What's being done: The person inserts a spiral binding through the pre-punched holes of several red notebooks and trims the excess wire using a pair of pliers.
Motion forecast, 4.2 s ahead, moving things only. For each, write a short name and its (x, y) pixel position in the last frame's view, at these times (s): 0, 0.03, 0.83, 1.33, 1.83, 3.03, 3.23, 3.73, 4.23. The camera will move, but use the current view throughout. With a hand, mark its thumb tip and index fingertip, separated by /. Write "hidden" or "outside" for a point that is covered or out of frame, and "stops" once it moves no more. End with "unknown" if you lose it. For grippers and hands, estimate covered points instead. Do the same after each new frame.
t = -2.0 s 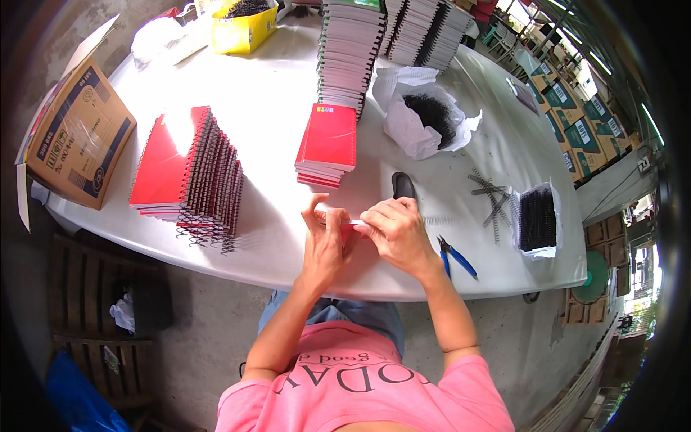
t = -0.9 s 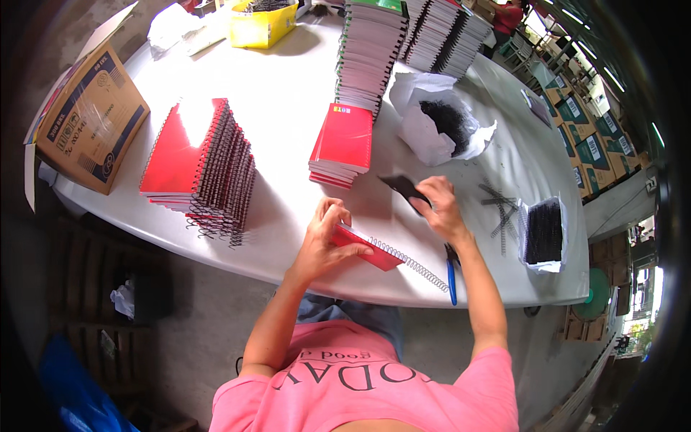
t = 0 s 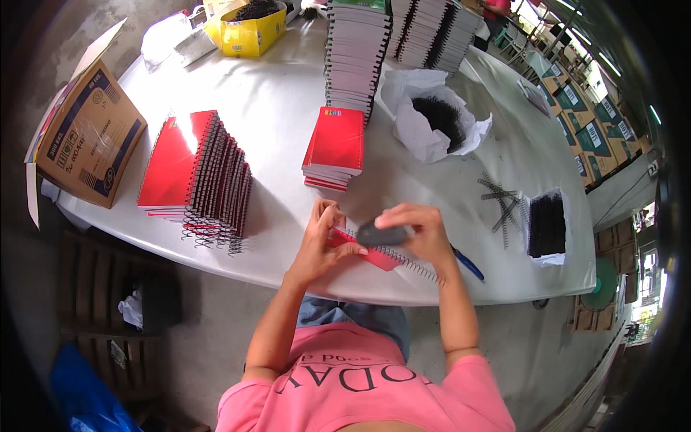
red notebook: (365, 251) (357, 241) (375, 248) (378, 211) (379, 229) (369, 230) (369, 233) (371, 218) (377, 222)
black rubber pad: (383, 233) (393, 244) (365, 218) (389, 169) stops
blue-handled pliers: (465, 262) (465, 262) (465, 262) (455, 265) (393, 234) (367, 224) (365, 230) (385, 221) (408, 266)
black spiral coil: (397, 257) (408, 261) (391, 246) (388, 200) (432, 221) (419, 217) (413, 221) (409, 217) (404, 213)
left hand: (366, 250)/(342, 216) (365, 247)/(342, 216) (370, 239)/(338, 207) (357, 216)/(353, 210) (370, 233)/(368, 222) (368, 229)/(352, 216) (369, 233)/(354, 222) (369, 232)/(362, 228) (379, 263)/(377, 265)
right hand: (385, 237)/(378, 226) (384, 243)/(378, 234) (378, 220)/(368, 206) (450, 276)/(469, 254) (395, 235)/(385, 216) (376, 233)/(364, 198) (377, 234)/(368, 196) (378, 231)/(387, 187) (398, 263)/(398, 232)

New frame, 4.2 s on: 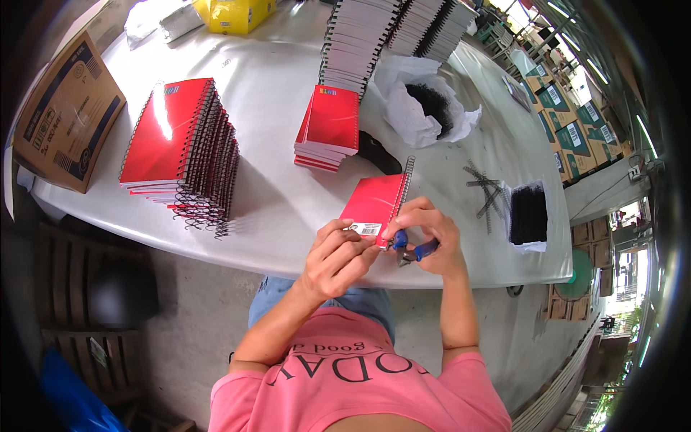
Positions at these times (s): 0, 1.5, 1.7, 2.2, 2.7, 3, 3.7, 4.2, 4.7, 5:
red notebook: (374, 205) (352, 228) (353, 219) (345, 217) (343, 223) (347, 225) (326, 229) (333, 229) (345, 224) (346, 224)
blue-handled pliers: (411, 248) (389, 214) (419, 212) (421, 230) (436, 239) stops
black spiral coil: (401, 197) (359, 214) (359, 207) (355, 204) (353, 216) (358, 216) (344, 220) (358, 217) (377, 230) (381, 231)
left hand: (374, 247)/(374, 249) (346, 228)/(339, 214) (335, 216)/(329, 202) (319, 211)/(309, 209) (325, 222)/(304, 193) (336, 224)/(304, 185) (319, 229)/(313, 217) (326, 233)/(322, 225) (335, 262)/(339, 256) (335, 272)/(339, 263)
right hand: (393, 247)/(397, 215) (376, 221)/(380, 196) (390, 222)/(406, 187) (414, 242)/(426, 217) (371, 233)/(404, 182) (380, 233)/(408, 191) (330, 226)/(331, 215) (328, 231)/(333, 221) (349, 263)/(354, 250) (346, 271)/(353, 259)

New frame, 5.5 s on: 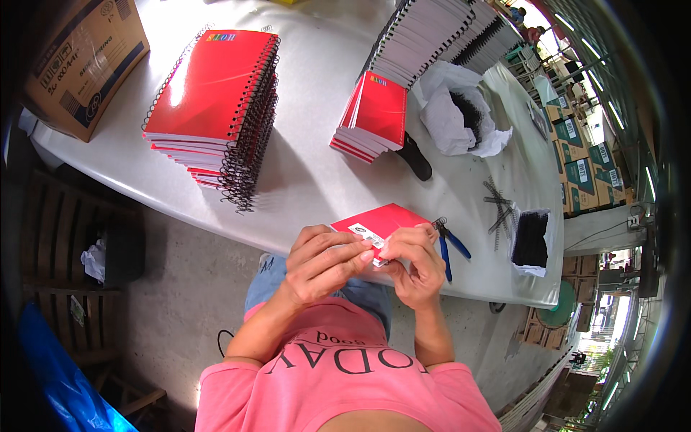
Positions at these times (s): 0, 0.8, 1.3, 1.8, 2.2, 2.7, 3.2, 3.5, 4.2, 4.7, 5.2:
red notebook: (380, 228) (376, 218) (376, 212) (383, 201) (366, 199) (376, 257) (218, 83) (211, 81) (209, 75) stops
red notebook: (380, 109) (380, 109) (380, 109) (380, 109) (380, 109) (380, 109) (380, 109) (380, 109) (385, 114) (400, 104) (362, 211)
blue-handled pliers: (450, 246) (450, 246) (437, 259) (397, 266) (407, 258) (472, 256) stops
black spiral coil: (416, 238) (376, 200) (387, 208) (398, 201) (383, 192) (388, 212) (178, 84) (173, 79) (172, 70) stops
left hand: (367, 259)/(371, 252) (355, 223)/(352, 204) (360, 222)/(357, 211) (363, 226)/(372, 213) (352, 208)/(346, 186) (241, 228)/(202, 165) (148, 120)/(142, 97) (168, 133)/(158, 107) (351, 220)/(360, 214) (376, 169)/(374, 119) (375, 225)/(389, 201)
right hand: (371, 265)/(383, 251) (452, 233)/(490, 209) (419, 264)/(433, 233) (381, 281)/(390, 244) (399, 265)/(413, 234) (485, 205)/(472, 144) (223, 27)/outside (229, 16)/(232, 21) (385, 119)/(396, 122) (399, 110)/(416, 106) (445, 205)/(462, 177)

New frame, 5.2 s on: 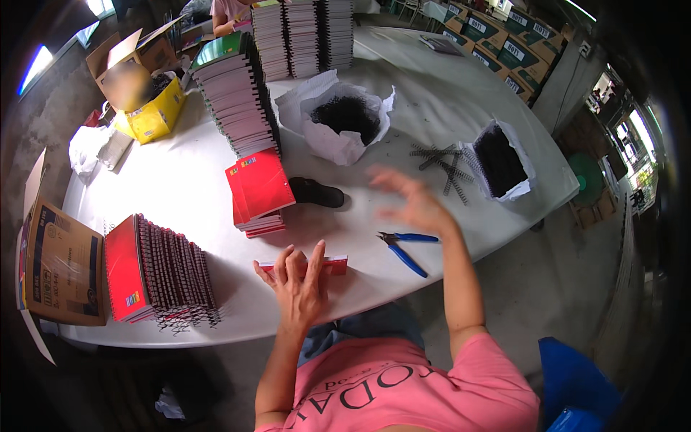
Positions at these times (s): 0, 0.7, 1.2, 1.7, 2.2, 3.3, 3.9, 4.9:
red notebook: (308, 267) (309, 270) (301, 272) (299, 271) (320, 282) (322, 278) (323, 279) (313, 258)
black rubber pad: (316, 193) (316, 193) (316, 193) (316, 193) (318, 185) (335, 253) (306, 260) (318, 236)
blue-handled pliers: (405, 247) (405, 247) (405, 247) (405, 247) (405, 247) (405, 247) (405, 247) (359, 298)
black spiral coil: hidden (381, 210) (343, 249) (354, 254) (370, 266) (348, 271) (334, 277) (319, 251)
black spiral coil: hidden hidden (316, 248) (383, 166) stops
left hand: (325, 271)/(319, 247) (344, 267)/(318, 264) (337, 266)/(312, 255) (336, 267)/(305, 250) (341, 283)/(309, 273) (333, 282)/(298, 270) (337, 283)/(280, 263) (307, 274)/(297, 267)
right hand: (379, 210)/(379, 172) (385, 215)/(373, 204) (347, 259)/(336, 248) (344, 258)/(336, 245) (341, 198)/(329, 176) (358, 256)/(338, 253) (335, 254)/(313, 251) (366, 303)/(358, 267)

